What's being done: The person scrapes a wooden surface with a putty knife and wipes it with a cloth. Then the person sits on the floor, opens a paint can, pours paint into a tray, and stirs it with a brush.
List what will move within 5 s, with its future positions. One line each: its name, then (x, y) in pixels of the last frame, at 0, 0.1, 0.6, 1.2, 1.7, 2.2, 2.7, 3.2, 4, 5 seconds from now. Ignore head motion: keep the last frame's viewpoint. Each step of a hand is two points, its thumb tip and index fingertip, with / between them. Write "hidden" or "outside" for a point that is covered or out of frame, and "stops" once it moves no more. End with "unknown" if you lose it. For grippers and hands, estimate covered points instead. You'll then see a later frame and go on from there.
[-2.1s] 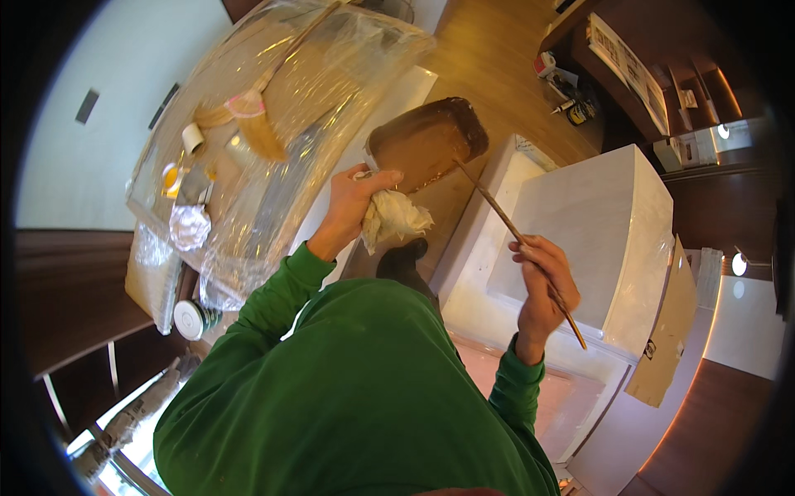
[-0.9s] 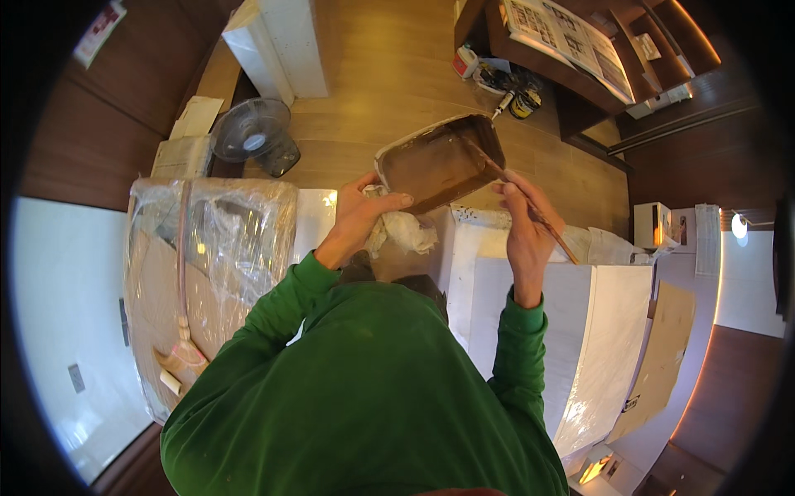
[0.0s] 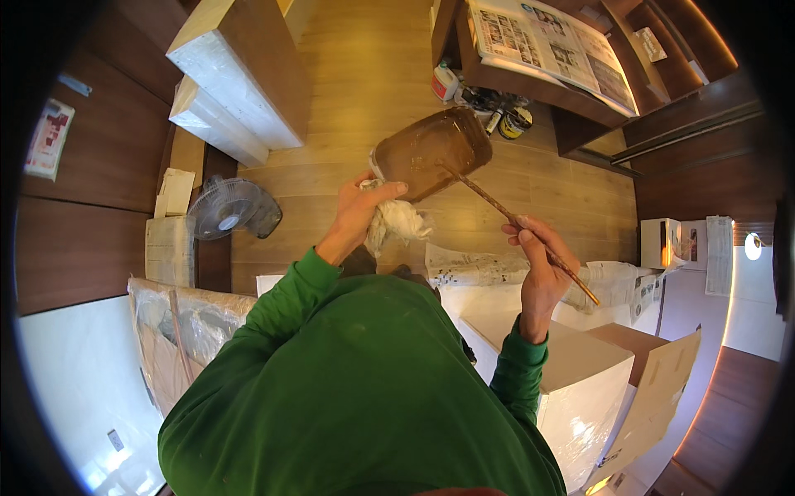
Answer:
rectangular plastic tray of brown paint: (431, 154) (440, 133) (457, 72) (471, 59) (510, 88) (548, 121) (534, 141) (516, 141) stops
crumpled white cloth: (397, 222) (407, 197) (420, 112) (431, 84) (466, 103) (515, 125) (509, 141) (494, 144) (502, 139) (510, 147)
long wooden-handled paintbrush: (519, 227) (517, 211) (516, 124) (517, 103) (546, 111) (575, 148) (550, 159) (535, 163) (548, 165) (556, 162)
left hand: (402, 186)/(398, 175) (410, 162)/(406, 154) (429, 82)/(428, 84) (443, 61)/(443, 64) (483, 85)/(479, 88) (530, 117)/(524, 120) (519, 138)/(515, 139) (504, 140)/(502, 142) (504, 131)/(506, 134) (516, 136)/(515, 136)
right hand: (522, 234)/(520, 218) (523, 222)/(522, 207) (523, 137)/(522, 124) (527, 107)/(528, 105) (547, 111)/(548, 111) (574, 147)/(574, 147) (549, 164)/(551, 160) (535, 166)/(534, 163) (554, 171)/(552, 168) (568, 165)/(562, 163)

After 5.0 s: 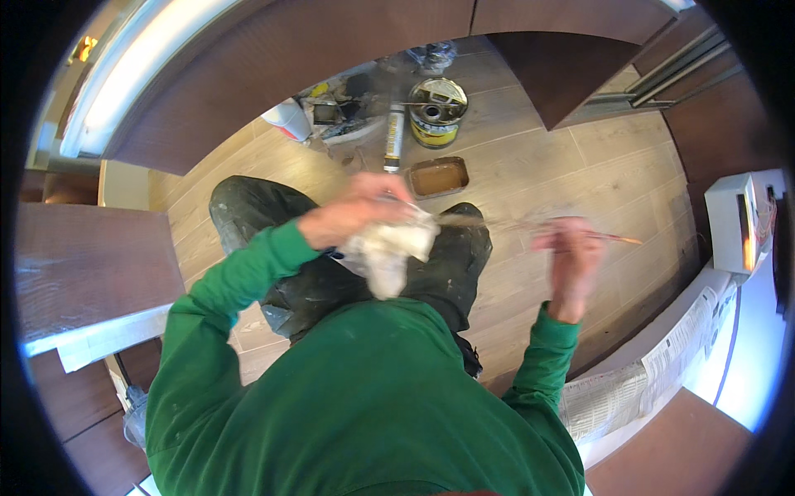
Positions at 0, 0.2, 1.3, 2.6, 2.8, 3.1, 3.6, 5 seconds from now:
crumpled white cloth: (390, 247) (386, 196) (390, 183) (427, 196) (419, 182) (370, 161) (358, 197) (424, 170)
long wooden-handled paintbrush: (547, 227) (561, 209) (536, 193) (523, 194) (529, 193) (473, 143) (423, 106) (525, 156)
short thin paintbrush: (419, 103) (419, 103) (419, 103) (419, 103) (419, 103) (419, 103) (474, 121) (503, 134)
left hand: (396, 202)/(398, 199) (385, 155)/(394, 155) (386, 148)/(396, 152) (435, 161)/(442, 166) (423, 156)/(426, 157) (373, 127)/(373, 140) (366, 176)/(372, 165) (439, 145)/(440, 143)
right hand: (588, 225)/(568, 223) (609, 218)/(589, 211) (589, 201)/(575, 196) (574, 202)/(565, 195) (578, 202)/(567, 194) (496, 139)/(494, 132) (433, 108)/(436, 110) (514, 134)/(508, 134)

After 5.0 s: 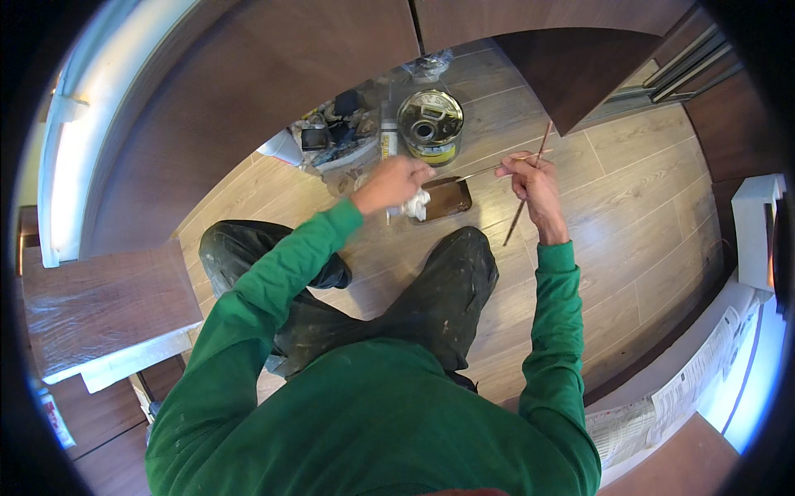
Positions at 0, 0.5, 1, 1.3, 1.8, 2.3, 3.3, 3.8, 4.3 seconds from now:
crumpled white cloth: (412, 205) (448, 128) (441, 136) (428, 160) (373, 240) (301, 306) (392, 259) (333, 240) (274, 267)
long wooden-handled paintbrush: (527, 185) (560, 213) (560, 218) (541, 181) (505, 164) (470, 230) (562, 196) (487, 194) (488, 194)
short thin paintbrush: (494, 167) (538, 184) (551, 189) (533, 162) hidden hidden hidden hidden (447, 174)
green and yellow metal can with hinged lid: (430, 126) (433, 140) (453, 125) (452, 135) (450, 181) (396, 238) (507, 161) (408, 184) (304, 220)
left hand: (428, 176)/(430, 171) (438, 109)/(440, 106) (449, 93)/(449, 101) (436, 128)/(435, 131) (364, 207)/(381, 188) (308, 278)/(311, 270) (420, 234)/(414, 220) (330, 194)/(337, 192) (263, 228)/(272, 227)
right hand: (512, 159)/(507, 157) (552, 192)/(545, 185) (551, 191)/(546, 192) (521, 154)/(523, 164) (498, 172)/(503, 173) (449, 212)/(460, 209) (550, 175)/(559, 152) (461, 163)/(466, 149) (469, 180)/(472, 175)

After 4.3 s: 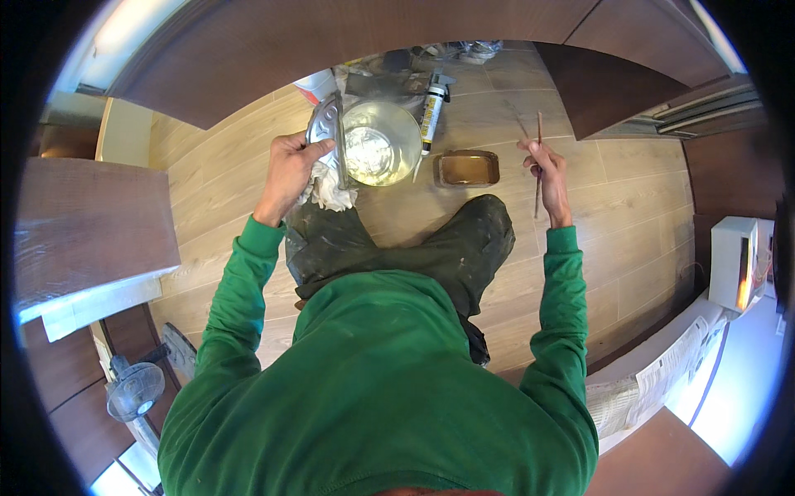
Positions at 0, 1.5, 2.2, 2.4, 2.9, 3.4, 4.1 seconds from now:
rectangular plastic tray of brown paint: (467, 169) (468, 169) (459, 172) (461, 172) (456, 168) (444, 169) (451, 164)
crumpled white cloth: (329, 187) (319, 174) (418, 131) (437, 131) (453, 133) (455, 137) (400, 131)
long wooden-handled paintbrush: (539, 165) (511, 184) (471, 167) (472, 169) (471, 182) (471, 193) (469, 152)
green and yellow metal can with hinged lid: (378, 144) (371, 147) (401, 163) (403, 167) (398, 168) (396, 170) (422, 145)
left hand: (331, 141)/(338, 144) (337, 123)/(324, 127) (464, 101)/(449, 96) (469, 109)/(466, 106) (483, 118)/(475, 112) (486, 122)/(476, 116) (434, 83)/(413, 81)
right hand: (529, 149)/(526, 147) (495, 168)/(491, 160) (461, 161)/(459, 159) (451, 160)/(452, 162) (440, 156)/(443, 160) (428, 153)/(427, 147) (449, 147)/(452, 150)

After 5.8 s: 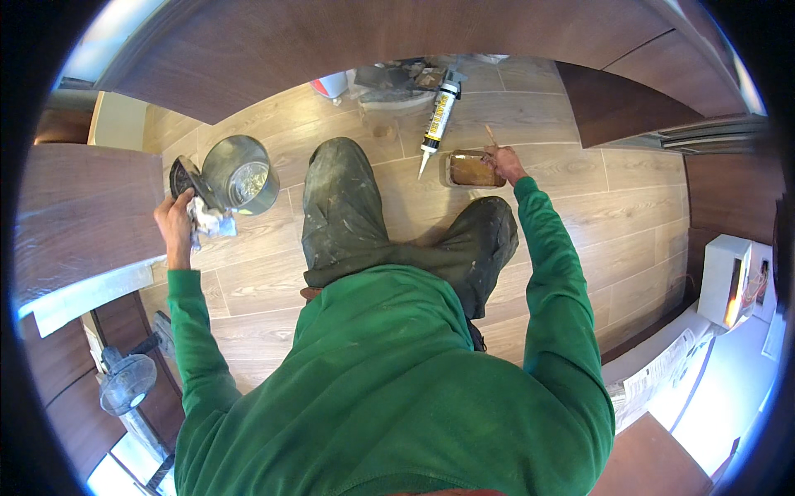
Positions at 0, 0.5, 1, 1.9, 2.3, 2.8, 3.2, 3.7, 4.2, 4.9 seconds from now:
crumpled white cloth: (211, 221) (243, 183) (250, 200) (499, 230) (498, 229) (429, 201) (474, 172) (430, 150) (462, 196) (431, 188)
long wooden-handled paintbrush: (501, 153) (503, 151) (511, 171) (513, 152) (515, 157) (526, 170) (518, 171) (533, 177) (517, 180) (518, 210)
short thin paintbrush: hidden hidden (496, 159) (507, 162) (510, 177) (509, 150) (493, 161) (502, 164) (509, 173) (523, 192)
green and yellow metal can with hinged lid: (240, 176) (269, 150) (279, 155) stops
left hand: (188, 187)/(189, 200) (222, 158)/(223, 171) (229, 173)/(233, 182) (528, 197)/(521, 201) (525, 202)/(520, 202) (423, 160)/(436, 167) (474, 144)/(487, 143) (431, 125)/(435, 128) (465, 150)/(474, 156) (429, 144)/(438, 158)
right hand: (487, 153)/(486, 160) (486, 150)/(488, 160) (490, 145)/(489, 156) (497, 134)/(489, 144) (497, 154)/(491, 162) (509, 149)/(503, 154) (493, 155)/(492, 169) (506, 164)/(505, 170) (497, 172)/(495, 163) (498, 183)/(496, 172)

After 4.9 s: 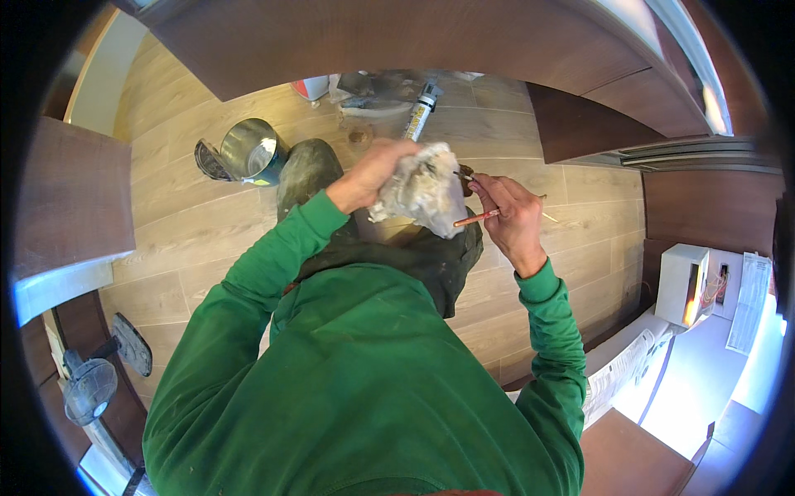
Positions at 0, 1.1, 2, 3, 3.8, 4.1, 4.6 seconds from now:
crumpled white cloth: (420, 188) (441, 181) (362, 167) (299, 224) stops
long wooden-handled paintbrush: (498, 212) (474, 210) (473, 233) (446, 203) (415, 201) (437, 230) (443, 256)
short thin paintbrush: (503, 196) (441, 241) hidden hidden (440, 210) (439, 216) hidden
left hand: (418, 149)/(424, 162) (445, 160)/(448, 165) (352, 125)/(363, 126) (445, 179)/(441, 181) (388, 232)/(397, 221) (413, 271)/(420, 260) (434, 187)/(447, 197)
right hand: (480, 187)/(480, 178) (435, 240)/(439, 169) (446, 235)/(436, 186) (426, 208)/(419, 205) (465, 192)/(443, 198) (455, 180)/(431, 185) (454, 194)/(436, 205)

